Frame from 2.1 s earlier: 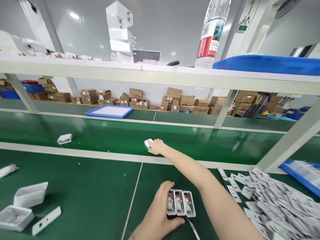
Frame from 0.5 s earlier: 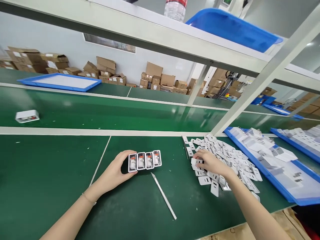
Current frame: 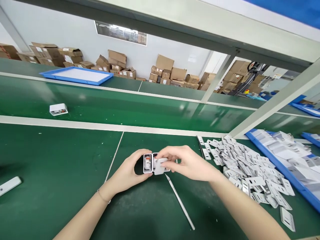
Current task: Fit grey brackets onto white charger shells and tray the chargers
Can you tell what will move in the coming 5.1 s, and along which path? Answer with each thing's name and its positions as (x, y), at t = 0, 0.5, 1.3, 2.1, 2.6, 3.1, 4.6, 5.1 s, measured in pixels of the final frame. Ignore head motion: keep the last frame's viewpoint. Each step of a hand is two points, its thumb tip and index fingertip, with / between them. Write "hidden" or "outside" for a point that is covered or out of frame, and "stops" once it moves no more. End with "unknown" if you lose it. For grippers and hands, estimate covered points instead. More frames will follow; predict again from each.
grey slotted bracket: (160, 165) (147, 163) (147, 162) (148, 163) (148, 162) (148, 162) hidden hidden
grey slotted bracket: hidden hidden (216, 172) (158, 162) (157, 163) (157, 162) (157, 162) (160, 166)
left hand: (150, 171)/(153, 153) (151, 169)/(149, 148) (154, 167)/(151, 150) (156, 169)/(153, 147) (158, 168)/(154, 147) (155, 163)/(153, 150) (164, 168)/(161, 147) (169, 172)/(166, 151)
right hand: (163, 162)/(157, 159) (148, 162)/(143, 156) (220, 174)/(213, 169) (160, 156)/(149, 154) (156, 166)/(152, 151) (227, 178)/(220, 168) (167, 167)/(162, 151) (191, 166)/(185, 145)

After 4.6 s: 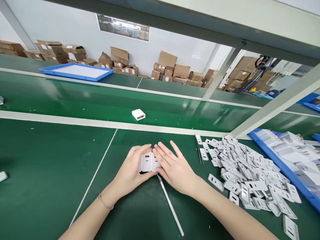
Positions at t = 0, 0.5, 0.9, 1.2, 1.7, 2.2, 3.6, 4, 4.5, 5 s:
white charger shell: hidden hidden (135, 158) (134, 156) (134, 155) (135, 154) stops
white charger shell: (138, 115) (138, 115) (138, 115) (138, 115) (138, 115) (173, 124) (173, 157) stops
grey slotted bracket: hidden hidden (218, 184) (197, 164) hidden hidden (199, 160) (191, 156) (189, 159) (188, 161)
silver craft knife: (170, 205) (170, 205) (170, 205) (170, 205) (170, 205) (170, 205) (203, 163) (199, 160) (199, 164) (195, 163)
left hand: (154, 168)/(151, 146) (158, 173)/(156, 150) (168, 172)/(165, 149) (167, 167)/(164, 150) (166, 165)/(163, 150) (165, 164)/(163, 149) (160, 163)/(161, 148) stops
right hand: (156, 167)/(152, 150) (181, 167)/(176, 145) (217, 184)/(216, 183) (199, 158)/(190, 155) (180, 127)/(182, 133) (171, 132)/(171, 121) (185, 158)/(180, 155) (179, 156)/(180, 155) (178, 157)/(177, 156) (178, 158)/(177, 157)

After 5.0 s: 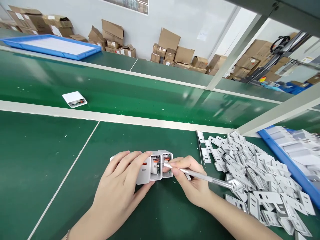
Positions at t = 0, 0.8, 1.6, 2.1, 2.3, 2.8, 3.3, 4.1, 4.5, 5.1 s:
white charger shell: (74, 99) (74, 99) (74, 99) (74, 99) (74, 99) (74, 99) (74, 99) (74, 99) (74, 99) (181, 114)
grey slotted bracket: (188, 176) hidden hidden (187, 168) hidden hidden hidden hidden hidden hidden
silver craft knife: (198, 175) (201, 201) (196, 164) (194, 163) (192, 159) (195, 162) (194, 161) (195, 166) (198, 172) (184, 115)
right hand: (173, 169)/(172, 169) (176, 180)/(169, 182) (176, 162)/(173, 165) (173, 161)/(170, 166) (174, 158)/(172, 162) (175, 161)/(172, 164) (176, 159)/(172, 163) (173, 164)/(170, 168) (175, 167)/(170, 170) (178, 116)/(183, 112)

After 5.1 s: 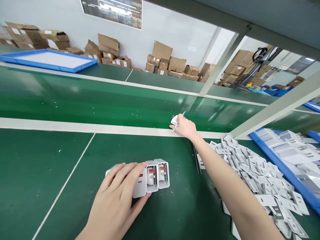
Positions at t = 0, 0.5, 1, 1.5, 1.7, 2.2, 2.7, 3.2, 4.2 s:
white charger shell: (175, 121) (181, 158) (179, 168) (175, 181) stops
silver craft knife: (178, 122) (188, 163) (178, 175) (179, 181) (245, 197) (196, 168) (191, 174) (191, 177) (198, 187)
right hand: (172, 123)/(177, 120) (197, 166)/(184, 154) (196, 183)/(181, 172) (170, 198)/(175, 172) (206, 170)/(206, 173) (167, 169)/(173, 172) (160, 169)/(171, 176) (160, 173)/(168, 179) (161, 183)/(171, 189)

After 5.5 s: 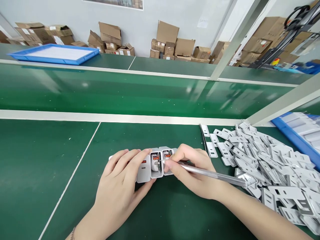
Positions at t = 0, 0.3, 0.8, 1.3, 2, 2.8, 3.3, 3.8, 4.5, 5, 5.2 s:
silver craft knife: (205, 173) (205, 172) (200, 181) (202, 186) (200, 171) (202, 173) (197, 191) (199, 197) (207, 204) (221, 203) (207, 201)
right hand: (168, 161)/(175, 170) (168, 165)/(175, 173) (165, 166)/(173, 172) (166, 171)/(172, 177) (166, 163)/(175, 168) (166, 163)/(174, 170) (163, 172)/(170, 179) (164, 173)/(164, 176) (168, 178)/(167, 183) (176, 175)/(172, 178) (173, 174)/(168, 176)

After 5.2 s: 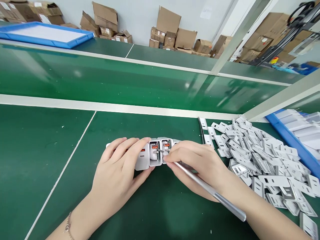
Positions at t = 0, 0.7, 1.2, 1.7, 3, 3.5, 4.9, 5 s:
white charger shell: (108, 146) (108, 146) (109, 145) (108, 146) (104, 149) (105, 148) (102, 152) (103, 150)
silver craft knife: (205, 186) (225, 170) (208, 139) (246, 160) (175, 186) (175, 186) hidden hidden
left hand: (148, 158)/(149, 140) (148, 158)/(150, 139) (150, 159)/(150, 139) (149, 159)/(149, 139) (151, 163)/(147, 142) (150, 161)/(148, 141) (144, 162)/(148, 143) (145, 162)/(148, 143)
right hand: (173, 161)/(168, 163) (184, 152)/(179, 150) (181, 142)/(185, 149) (207, 146)/(200, 146) (156, 159)/(147, 145) (155, 154)/(146, 147) (164, 183)/(148, 173) (166, 186)/(153, 178)

